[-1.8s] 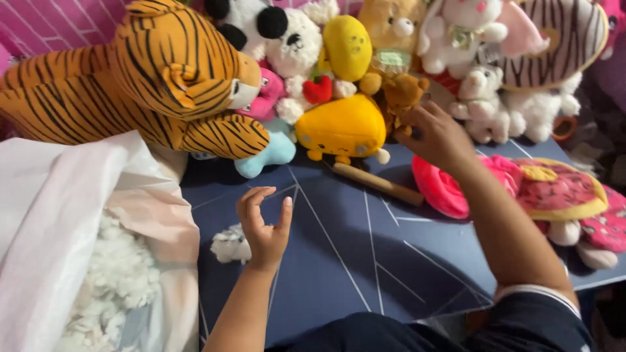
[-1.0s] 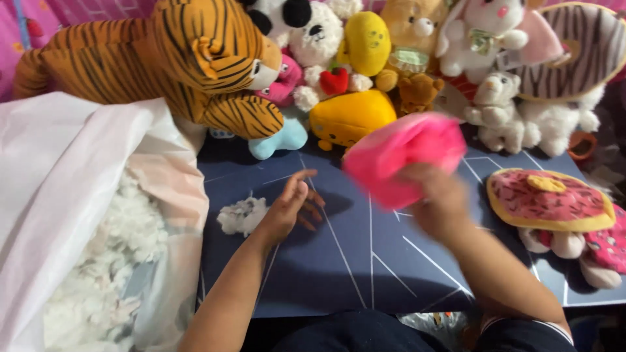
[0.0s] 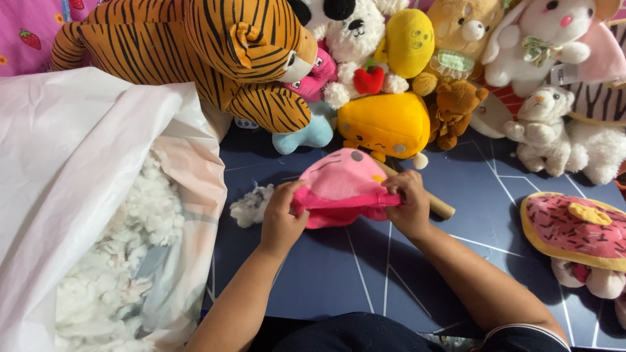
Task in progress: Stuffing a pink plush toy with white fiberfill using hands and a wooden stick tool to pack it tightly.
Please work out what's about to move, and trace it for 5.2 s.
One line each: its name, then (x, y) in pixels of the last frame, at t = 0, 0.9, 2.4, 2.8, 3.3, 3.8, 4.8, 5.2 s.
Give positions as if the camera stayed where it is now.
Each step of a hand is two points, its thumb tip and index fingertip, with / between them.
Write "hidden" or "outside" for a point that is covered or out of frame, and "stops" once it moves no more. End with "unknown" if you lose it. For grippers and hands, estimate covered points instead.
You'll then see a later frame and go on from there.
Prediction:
pink cat-face plush cover: (344, 188) (344, 185) (330, 191) (330, 192) (328, 192) (332, 188) (319, 196) (322, 196)
handful of white fiberfill: hidden hidden hidden hidden hidden hidden (152, 201) (199, 204)
left hand: (303, 208)/(306, 181) (309, 215)/(316, 198) (336, 242)/(331, 214) (300, 325)/(307, 315) (338, 220)/(341, 218) (320, 210)/(320, 196) (166, 213)/(151, 204) (204, 231)/(197, 225)
right hand: (379, 187)/(382, 182) (370, 191)/(373, 182) (366, 210)/(354, 207) (363, 217)/(353, 207) (360, 217)/(350, 212) (355, 210)/(354, 211) (356, 205)/(349, 196) (358, 209)/(357, 194)

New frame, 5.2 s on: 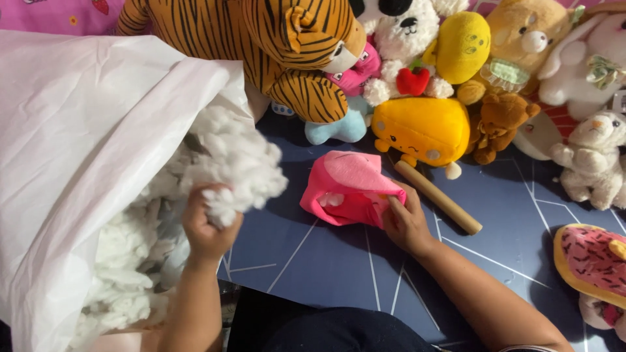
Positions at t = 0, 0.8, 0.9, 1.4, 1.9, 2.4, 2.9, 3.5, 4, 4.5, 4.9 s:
pink cat-face plush cover: (349, 188) (355, 171) (353, 173) (346, 178) (340, 176) (366, 174) (389, 170) (370, 189) (370, 189) stops
handful of white fiberfill: (233, 176) (360, 213) (358, 215) (352, 206) (345, 217) (360, 206) (379, 191) hidden hidden hidden hidden
left hand: (234, 202)/(228, 196) (370, 209)/(369, 193) (368, 205)/(365, 196) (347, 213)/(337, 214) (339, 236)/(335, 226) (372, 203)/(365, 199) (353, 199)/(365, 191) (370, 225)/(360, 199) (340, 200)/(359, 188) (340, 211)/(355, 222) (358, 220)/(367, 207)
right hand: (383, 207)/(385, 191) (388, 206)/(381, 204) (379, 216)/(371, 215) (374, 214)/(372, 199) (372, 219)/(370, 208) (374, 235)/(358, 232) (400, 210)/(401, 203) (372, 211)/(373, 205) (383, 215)/(379, 210) (374, 224)/(360, 215) (375, 224)/(363, 213)

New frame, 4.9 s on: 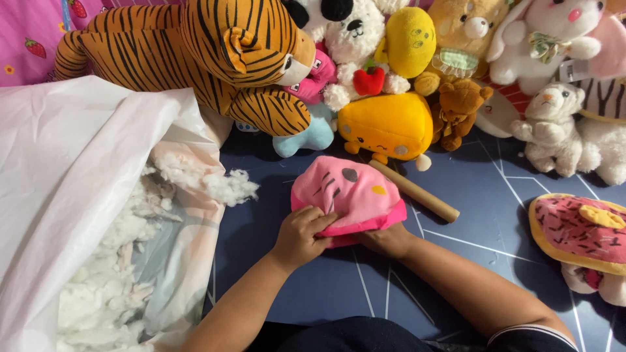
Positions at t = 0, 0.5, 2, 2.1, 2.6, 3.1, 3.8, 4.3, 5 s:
pink cat-face plush cover: (346, 198) (362, 213) (369, 211) (371, 212) (370, 217) (365, 225) (356, 242) (369, 241) (362, 229)
left hand: (334, 230)/(340, 216) (367, 278)/(358, 278) (323, 211)/(320, 203) (325, 219)/(322, 215) (317, 205)/(310, 177) (325, 205)/(315, 177) (328, 207)/(338, 190) (364, 239)/(377, 219) (374, 250)/(389, 238)
right hand: (354, 230)/(340, 220) (387, 249)/(376, 237) (398, 257)/(389, 239) (395, 256)/(386, 238) (398, 250)/(390, 231) (398, 248)/(389, 229) (400, 244)/(389, 226) (400, 242)/(387, 226) (373, 210)/(358, 199)

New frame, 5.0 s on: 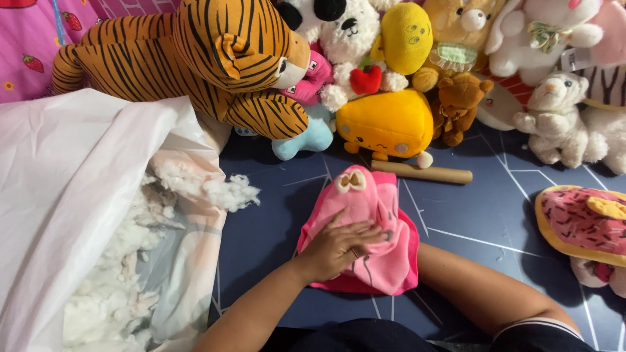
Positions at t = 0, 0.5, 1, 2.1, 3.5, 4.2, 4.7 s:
pink cat-face plush cover: (359, 233) (348, 216) (336, 235) (353, 243) (326, 202) (308, 205) (312, 202)
wispy white fiberfill clump: (211, 188) (211, 188) (211, 188) (211, 188) (211, 188) (211, 188) (239, 203)
left hand: (371, 254)/(385, 241) (310, 196)/(312, 186) (304, 212)/(304, 191) (332, 210)/(323, 177) (284, 213)/(288, 207) (238, 199)/(182, 172) (252, 212)/(232, 187)
right hand: (371, 213)/(355, 202) (360, 203)/(343, 196) (357, 208)/(346, 197) (402, 239)/(401, 229) (347, 224)/(356, 226) (354, 216)/(345, 200) (353, 214)/(345, 195)

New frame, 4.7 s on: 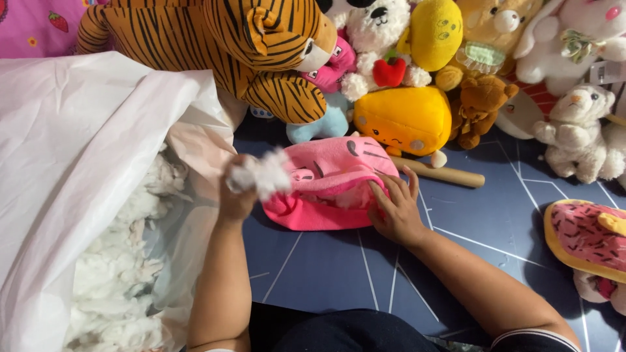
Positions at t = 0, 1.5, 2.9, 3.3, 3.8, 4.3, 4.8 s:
handful of white fiberfill: hidden hidden hidden (208, 159) (240, 196) (291, 205) (351, 265)
left hand: (271, 187)/(253, 160) (172, 203)/(135, 176) (196, 171)/(156, 149) (197, 182)/(175, 154) (243, 218)/(225, 196) (291, 221)/(279, 210) (341, 276)/(335, 287)
right hand: (371, 201)/(367, 180) (367, 213)/(355, 199) (369, 211)/(353, 198) (369, 212)/(354, 198) (369, 210)/(355, 195) (368, 212)/(355, 194) (369, 211)/(357, 190)

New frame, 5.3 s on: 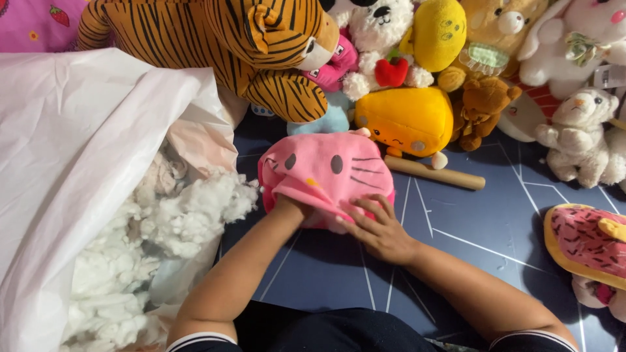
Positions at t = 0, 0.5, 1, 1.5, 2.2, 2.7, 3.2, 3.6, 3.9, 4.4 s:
handful of white fiberfill: (343, 241) (340, 222) (347, 230) hidden hidden hidden hidden hidden hidden hidden
large white fiberfill clump: (201, 208) (201, 208) (201, 208) (201, 208) (201, 208) (224, 197) (346, 274) (339, 242) (335, 227) (331, 206)
left hand: (342, 208)/(341, 189) (332, 220)/(322, 198) (351, 250)/(341, 206) (322, 192)/(317, 185) (252, 226)/(233, 178) (217, 208)/(206, 178) (339, 250)/(352, 244) (351, 223)/(354, 208) (344, 228)/(338, 209) (291, 198)/(295, 196)
right hand: (357, 225)/(337, 218) (363, 213)/(342, 206) (366, 216)/(343, 206) (360, 220)/(343, 212) (362, 216)/(344, 207) (365, 212)/(346, 201) (368, 210)/(353, 193) (359, 225)/(341, 215) (354, 232)/(337, 219) (369, 207)/(353, 198)

